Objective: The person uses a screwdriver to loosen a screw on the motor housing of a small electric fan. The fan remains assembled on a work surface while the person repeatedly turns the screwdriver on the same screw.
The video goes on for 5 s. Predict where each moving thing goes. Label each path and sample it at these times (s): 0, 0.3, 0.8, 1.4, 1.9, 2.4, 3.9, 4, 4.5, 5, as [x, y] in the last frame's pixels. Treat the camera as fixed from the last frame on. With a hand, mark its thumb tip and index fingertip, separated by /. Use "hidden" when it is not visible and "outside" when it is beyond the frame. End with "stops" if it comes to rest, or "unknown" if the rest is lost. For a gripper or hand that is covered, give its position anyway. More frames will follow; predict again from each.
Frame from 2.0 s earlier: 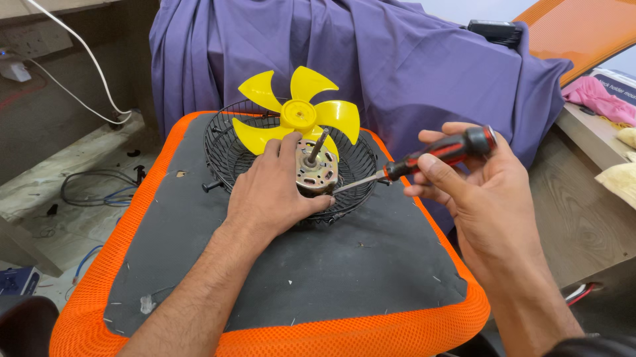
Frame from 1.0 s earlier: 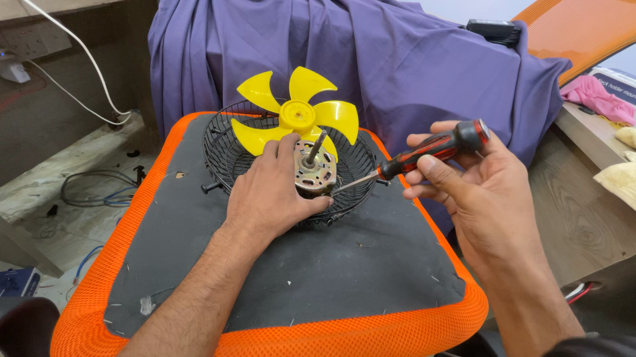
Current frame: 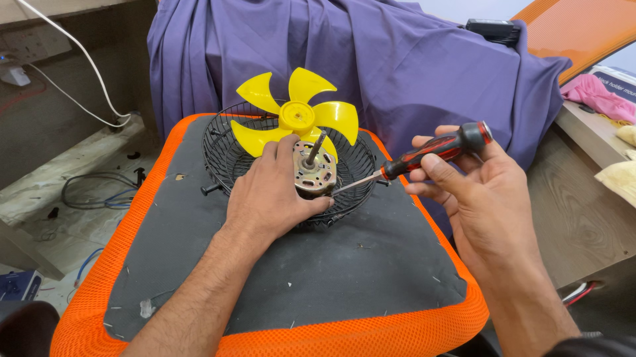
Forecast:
red and black screwdriver: [425, 155] [423, 153] [429, 163] [429, 162] [424, 155] [423, 151] [423, 153] [423, 157] [424, 151] [430, 166]

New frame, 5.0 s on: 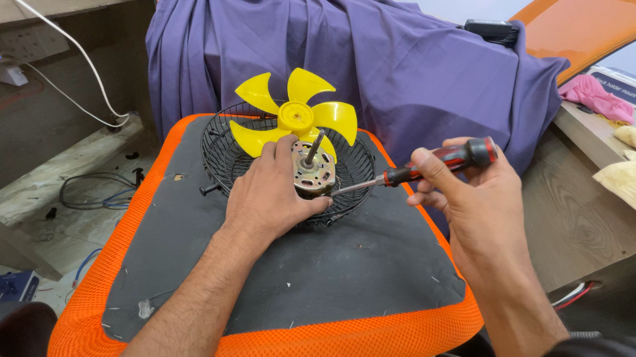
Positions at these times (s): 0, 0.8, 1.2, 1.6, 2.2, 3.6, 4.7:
red and black screwdriver: [429, 167] [422, 156] [423, 161] [425, 160] [430, 162] [424, 156] [427, 164]
right hand: [426, 156]/[450, 142] [421, 155]/[436, 139] [426, 150]/[447, 141] [425, 157]/[443, 133] [426, 149]/[447, 136] [423, 159]/[437, 137] [422, 157]/[447, 135]

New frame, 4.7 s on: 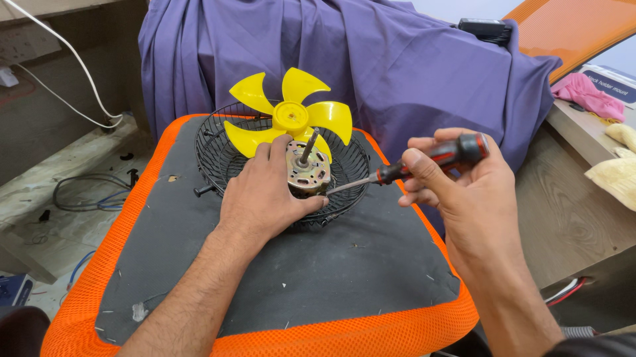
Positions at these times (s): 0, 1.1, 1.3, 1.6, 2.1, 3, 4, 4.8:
right hand: [416, 156]/[441, 134] [411, 159]/[426, 141] [416, 160]/[435, 133] [422, 158]/[442, 134] [418, 154]/[439, 143] [417, 149]/[439, 130] [418, 157]/[436, 129] [419, 153]/[438, 143]

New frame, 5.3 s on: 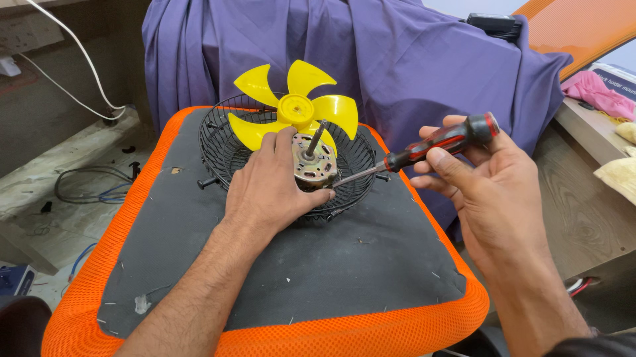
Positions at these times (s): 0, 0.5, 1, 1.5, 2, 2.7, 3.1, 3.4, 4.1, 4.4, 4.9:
right hand: [432, 154]/[447, 126] [427, 149]/[452, 132] [423, 149]/[438, 126] [425, 150]/[452, 129] [424, 146]/[443, 131] [425, 153]/[453, 132] [427, 150]/[442, 129] [423, 151]/[437, 132] [421, 145]/[448, 136] [426, 149]/[452, 135] [429, 152]/[442, 132]

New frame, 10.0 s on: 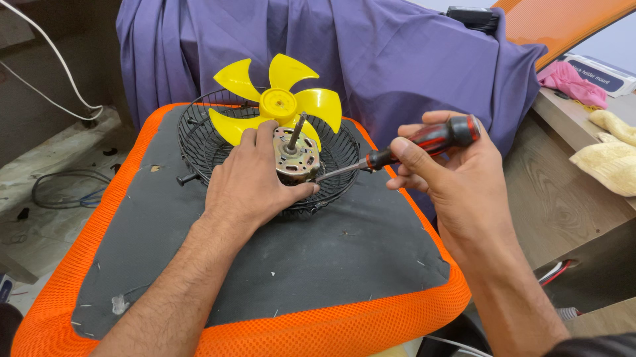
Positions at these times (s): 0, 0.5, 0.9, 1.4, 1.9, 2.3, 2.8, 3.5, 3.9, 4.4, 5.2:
right hand: [403, 146]/[428, 120] [404, 138]/[427, 128] [409, 143]/[434, 118] [407, 138]/[429, 131] [405, 144]/[421, 120] [407, 137]/[426, 128] [412, 143]/[425, 118] [407, 139]/[420, 122] [411, 133]/[428, 117] [402, 139]/[416, 118] [414, 142]/[430, 118]

